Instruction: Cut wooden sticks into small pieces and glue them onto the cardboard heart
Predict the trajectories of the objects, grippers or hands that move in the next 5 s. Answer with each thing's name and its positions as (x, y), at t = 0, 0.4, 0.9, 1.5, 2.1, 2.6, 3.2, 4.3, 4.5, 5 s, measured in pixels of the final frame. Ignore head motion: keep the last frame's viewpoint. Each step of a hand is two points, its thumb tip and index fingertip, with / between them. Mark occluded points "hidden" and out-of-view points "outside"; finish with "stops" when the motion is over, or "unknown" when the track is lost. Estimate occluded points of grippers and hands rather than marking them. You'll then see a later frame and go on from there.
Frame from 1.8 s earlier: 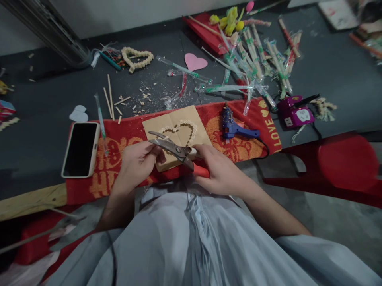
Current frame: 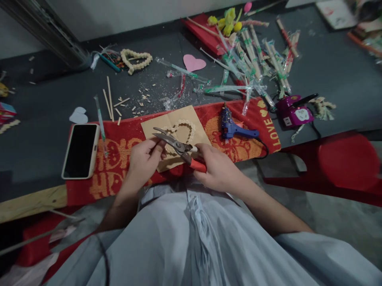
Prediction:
red-handled pruning shears: (183, 151) (183, 152) (183, 152) (184, 153) (184, 153) (185, 152) (187, 150) (182, 165) stops
short wooden stick: (160, 141) (158, 142) (158, 143) (161, 142) (156, 146) (160, 144) (163, 142) (161, 146) stops
left hand: (164, 143)/(165, 150) (157, 146)/(161, 156) (160, 145)/(162, 157) (165, 143)/(166, 158) (164, 145)/(165, 156) (167, 143)/(169, 153) (161, 146)/(167, 151) (159, 148)/(161, 154) (159, 151)/(161, 159) (159, 153)/(157, 167)
right hand: (197, 170)/(192, 152) (198, 173)/(191, 150) (196, 170)/(192, 150) (199, 172)/(193, 159) (199, 172)/(193, 147) (198, 169)/(195, 153) (201, 172)/(193, 150) (199, 181)/(179, 163) (198, 184)/(178, 165) (196, 186)/(181, 167)

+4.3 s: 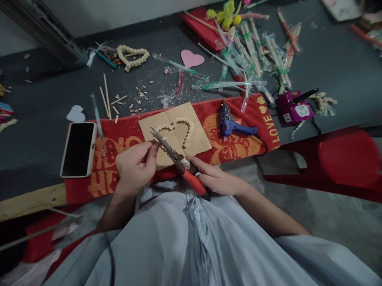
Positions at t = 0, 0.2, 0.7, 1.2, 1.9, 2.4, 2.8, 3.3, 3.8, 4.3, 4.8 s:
red-handled pruning shears: (180, 163) (179, 165) (179, 165) (179, 165) (179, 163) (179, 164) (179, 164) (179, 162) (182, 160) (180, 155) (171, 147)
short wooden stick: (158, 144) (159, 144) (158, 147) (157, 147) (157, 146) (158, 146) (158, 146) (158, 146) (159, 144) (154, 141) (139, 135)
left hand: (156, 146)/(158, 152) (156, 149)/(158, 157) (155, 151)/(154, 165) (156, 151)/(156, 164) (155, 150)/(156, 166) (156, 149)/(157, 164) (158, 149)/(159, 163) (157, 151)/(158, 164) (160, 148)/(161, 158) (155, 142)/(158, 151) (142, 133)/(150, 145)
right hand: (197, 178)/(177, 161) (196, 182)/(176, 163) (193, 183)/(179, 165) (192, 182)/(179, 163) (196, 188)/(178, 161) (190, 196)/(178, 160) (188, 197)/(178, 156) (189, 189)/(186, 170) (193, 185)/(190, 169) (192, 179)/(194, 167) (184, 171)/(184, 157)

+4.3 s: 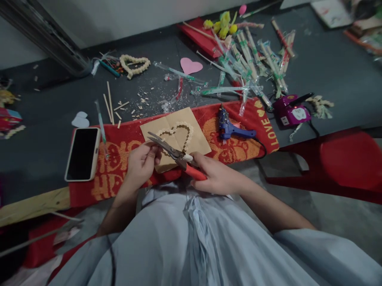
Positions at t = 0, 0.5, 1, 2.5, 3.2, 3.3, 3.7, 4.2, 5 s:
red-handled pruning shears: (180, 159) (172, 151) (168, 149) (165, 134) (166, 142) (166, 141) (173, 129) (168, 132) (175, 150)
short wooden stick: (155, 145) (141, 140) (135, 140) (120, 126) (135, 115) (131, 111) (144, 141) (159, 148) (145, 136)
left hand: (156, 146)/(159, 155) (144, 138)/(151, 149) (141, 139)/(147, 146) (114, 127)/(127, 130) (139, 117)/(140, 118) (132, 111)/(135, 109) (158, 138)/(158, 141) (178, 147)/(168, 157) (150, 136)/(155, 136)
right hand: (193, 182)/(194, 170) (184, 174)/(184, 160) (183, 170)/(179, 155) (181, 148)/(182, 139) (181, 152)/(184, 142) (181, 153)/(184, 143) (184, 148)/(185, 140) (178, 148)/(180, 145) (186, 163)/(180, 155)

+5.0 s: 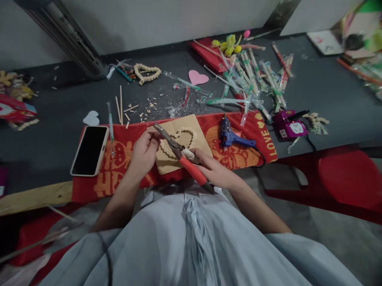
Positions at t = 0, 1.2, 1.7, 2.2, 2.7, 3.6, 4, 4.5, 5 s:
red-handled pruning shears: (180, 152) (178, 155) (180, 157) (185, 156) stops
short wooden stick: (153, 137) hidden (160, 143) (164, 144) stops
right hand: (189, 165)/(184, 157) (187, 174)/(184, 162) (192, 179)/(187, 162) (196, 178)/(193, 166) (198, 178)/(191, 163) (201, 177)/(192, 158) (201, 177)/(194, 163) (197, 175)/(194, 163) (203, 177)/(195, 158)

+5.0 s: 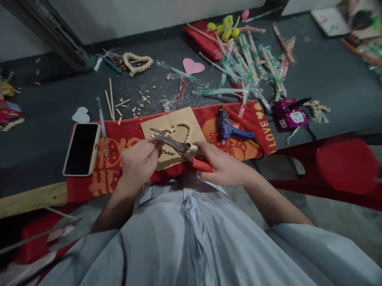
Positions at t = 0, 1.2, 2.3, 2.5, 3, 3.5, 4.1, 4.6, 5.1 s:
left hand: (159, 145)/(161, 155) (161, 145)/(163, 152) (161, 144)/(161, 150) (156, 145)/(158, 155) (160, 147)/(163, 158) (161, 145)/(164, 152) (162, 144)/(163, 153) (162, 146)/(167, 153) (164, 142)/(165, 148)

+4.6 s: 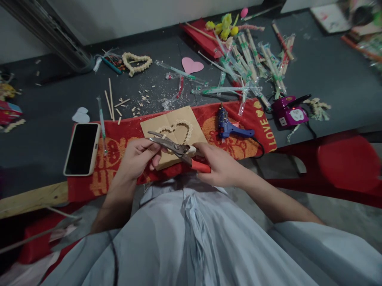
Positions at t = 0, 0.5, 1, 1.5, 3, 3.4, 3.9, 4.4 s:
red-handled pruning shears: (182, 153) (182, 149) (183, 151) (182, 153) (179, 150) (180, 147) (181, 149) (176, 147)
left hand: (161, 144)/(167, 151) (163, 141)/(165, 147) (159, 144)/(163, 155) (159, 145)/(160, 153) (161, 140)/(160, 148) (159, 142)/(160, 144) (156, 143)/(162, 152) (156, 138)/(157, 148)
right hand: (199, 172)/(191, 153) (197, 170)/(192, 152) (200, 173)/(191, 152) (198, 171)/(194, 155) (197, 168)/(191, 152) (194, 168)/(189, 150) (198, 172)/(187, 146) (192, 167)/(188, 155)

